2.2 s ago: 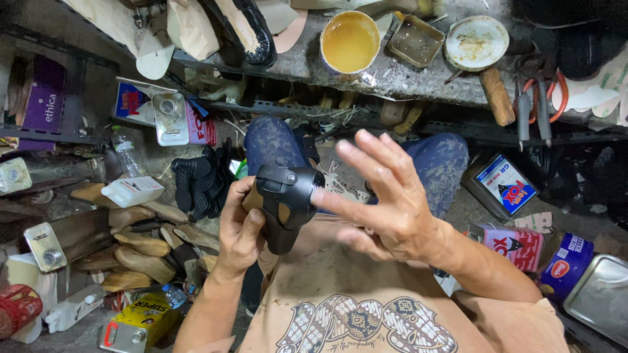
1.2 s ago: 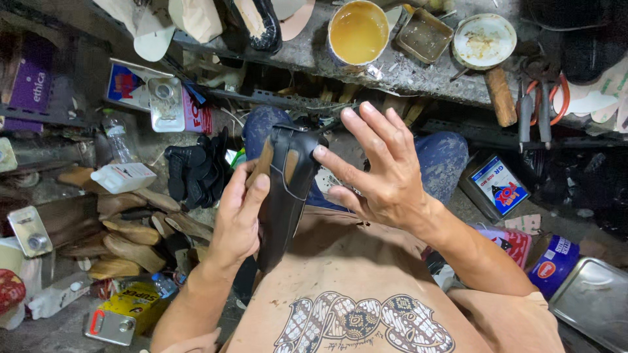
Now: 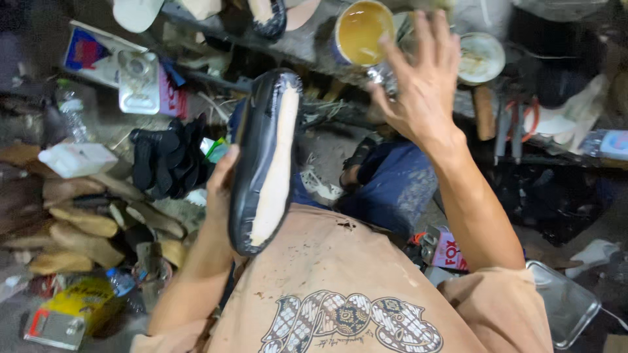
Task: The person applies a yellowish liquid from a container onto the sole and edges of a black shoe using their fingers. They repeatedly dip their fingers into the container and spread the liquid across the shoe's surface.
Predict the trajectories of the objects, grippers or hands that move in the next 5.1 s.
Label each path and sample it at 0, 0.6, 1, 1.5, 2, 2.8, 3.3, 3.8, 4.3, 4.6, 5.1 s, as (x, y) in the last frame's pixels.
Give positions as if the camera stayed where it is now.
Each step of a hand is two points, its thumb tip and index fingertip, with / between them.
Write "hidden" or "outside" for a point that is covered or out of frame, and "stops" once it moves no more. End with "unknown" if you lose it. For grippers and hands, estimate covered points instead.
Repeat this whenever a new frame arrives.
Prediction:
black leather shoe on a wooden last: (265, 162) (263, 158) (296, 176) (308, 182) (306, 183) (299, 179) (296, 174) (294, 168) (292, 164) (288, 162) (284, 161)
left hand: (237, 153)/(274, 148) (246, 162)/(272, 144) (274, 174)/(310, 171) (286, 192)/(309, 171) (295, 202)/(301, 173) (275, 196)/(294, 162) (272, 195)/(287, 162) (276, 184)/(281, 153) (271, 180)/(275, 153) (269, 167)/(275, 145) (270, 160)/(274, 152)
right hand: (369, 83)/(386, 39) (366, 93)/(391, 68) (333, 205)/(324, 155) (339, 244)/(325, 216) (350, 218)/(331, 178) (344, 242)/(324, 207) (335, 249)/(319, 226) (336, 236)/(321, 203) (332, 237)/(317, 191) (313, 280)/(300, 254) (320, 278)/(302, 248)

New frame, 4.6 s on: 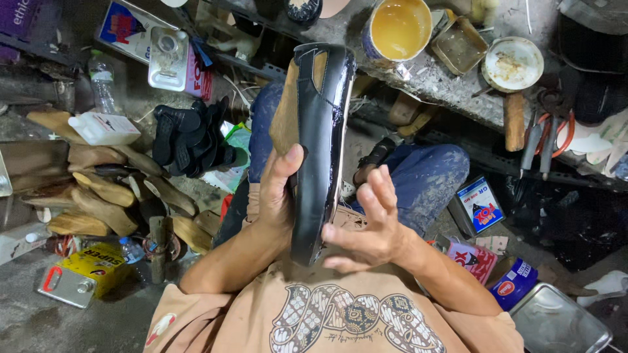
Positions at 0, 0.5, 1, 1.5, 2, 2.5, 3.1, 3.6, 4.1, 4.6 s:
black leather shoe on a wooden last: (316, 152) (313, 150) (310, 151) (302, 151) (297, 142) (314, 144) (317, 157) (324, 171) (327, 182) (328, 181)
left hand: (297, 154)/(304, 134) (298, 148)/(303, 141) (295, 144)/(303, 136) (286, 134)/(309, 128) (280, 123)/(321, 127) (299, 139)/(315, 132) (311, 134)/(315, 141) (313, 147)/(320, 147) (319, 147)/(326, 162) (321, 151)/(327, 163)
right hand: (329, 272)/(319, 245) (336, 271)/(321, 239) (344, 263)/(328, 236) (388, 96)/(433, 49) (387, 60)/(415, 22) (323, 260)/(321, 198) (340, 241)/(333, 210) (337, 239)/(328, 212) (346, 232)/(335, 211) (346, 232)/(335, 227)

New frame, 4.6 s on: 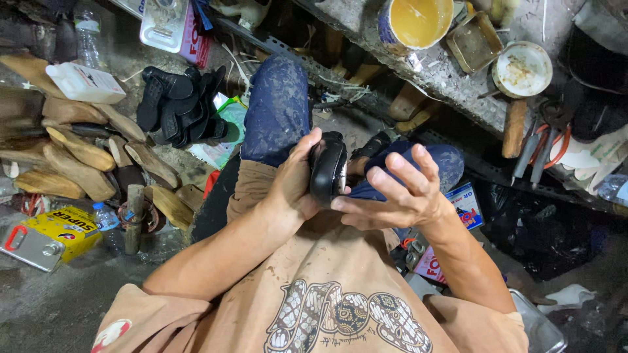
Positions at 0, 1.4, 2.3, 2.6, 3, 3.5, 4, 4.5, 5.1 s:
black leather shoe on a wooden last: (328, 169) (323, 151) (333, 146) (326, 145) (320, 127) (338, 132) (353, 156) (352, 157) (346, 158)
left hand: (326, 136)/(329, 149) (331, 126)/(328, 143) (340, 130)/(333, 131) (323, 129)/(335, 140) (316, 116)/(329, 125) (320, 144)/(327, 114) (331, 181)/(344, 139) (333, 183)/(344, 145) (328, 176)/(345, 144)
right hand: (344, 223)/(336, 216) (373, 224)/(352, 182) (368, 207)/(394, 159) (355, 263)/(340, 239) (370, 189)/(383, 142) (450, 198)/(505, 156) (446, 186)/(509, 152) (376, 215)/(372, 182) (379, 193)/(372, 162)

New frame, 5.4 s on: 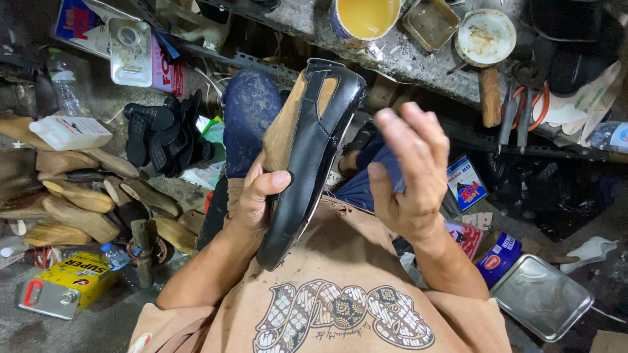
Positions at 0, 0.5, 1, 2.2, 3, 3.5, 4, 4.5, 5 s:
black leather shoe on a wooden last: (306, 159) (307, 162) (295, 147) (280, 149) (278, 157) (296, 186) (323, 158) (334, 168) (332, 164)
left hand: (286, 180)/(298, 141) (290, 180)/(309, 143) (277, 164)/(291, 141) (262, 119)/(283, 126) (265, 130)/(293, 125) (241, 162)/(283, 143) (297, 145)/(327, 128) (309, 148)/(335, 145) (309, 138)/(336, 151)
right hand: (377, 170)/(388, 127) (347, 178)/(354, 162) (336, 238)/(317, 217) (352, 54)/outside (413, 71)/(416, 40) (366, 120)/(373, 89) (385, 183)/(399, 129) (337, 213)/(341, 192) (352, 198)/(349, 156)

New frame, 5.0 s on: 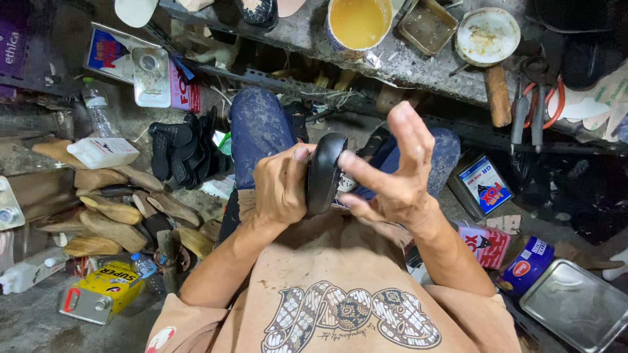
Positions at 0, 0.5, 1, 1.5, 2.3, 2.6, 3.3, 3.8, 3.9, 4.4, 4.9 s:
black leather shoe on a wooden last: (324, 175) (320, 173) (317, 174) (319, 184) (306, 169) (275, 157) (288, 182) (256, 156) (261, 153) (281, 166) (282, 164)
left hand: (299, 151)/(329, 161) (294, 147)/(321, 164) (290, 153)/(318, 168) (293, 165)/(317, 161) (279, 152)/(298, 169) (262, 149)/(298, 154) (251, 183)/(288, 159) (230, 150)/(267, 138) (235, 147)/(270, 135) (254, 158)/(293, 156) (254, 160)/(292, 149)
right hand: (344, 207)/(339, 166) (349, 205)/(340, 177) (332, 217)/(325, 196) (370, 204)/(349, 164) (352, 205)/(359, 163) (384, 165)/(408, 114) (363, 61)/(385, 5) (357, 45)/(379, 24) (365, 68)/(378, 12) (311, 143)/(296, 101) (313, 190)/(287, 141)

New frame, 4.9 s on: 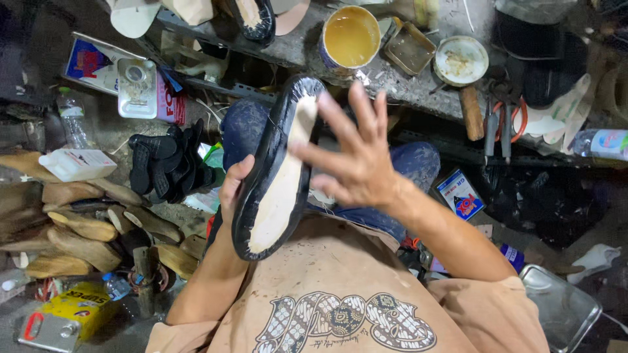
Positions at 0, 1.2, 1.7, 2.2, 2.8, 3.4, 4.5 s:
black leather shoe on a wooden last: (279, 170) (260, 144) (268, 140) (278, 147) (277, 146) (284, 175) (266, 161)
left hand: (252, 164)/(288, 155) (233, 139)/(267, 129) (237, 131)/(299, 124) (246, 141)/(290, 136) (249, 144)/(285, 137) (255, 179)/(275, 146) (237, 155)/(282, 148)
right hand: (314, 192)/(290, 145) (336, 65)/(357, 45) (300, 197)/(287, 169) (305, 222)/(287, 179) (307, 245)/(276, 229) (344, 145)/(322, 101) (364, 98)/(362, 87)

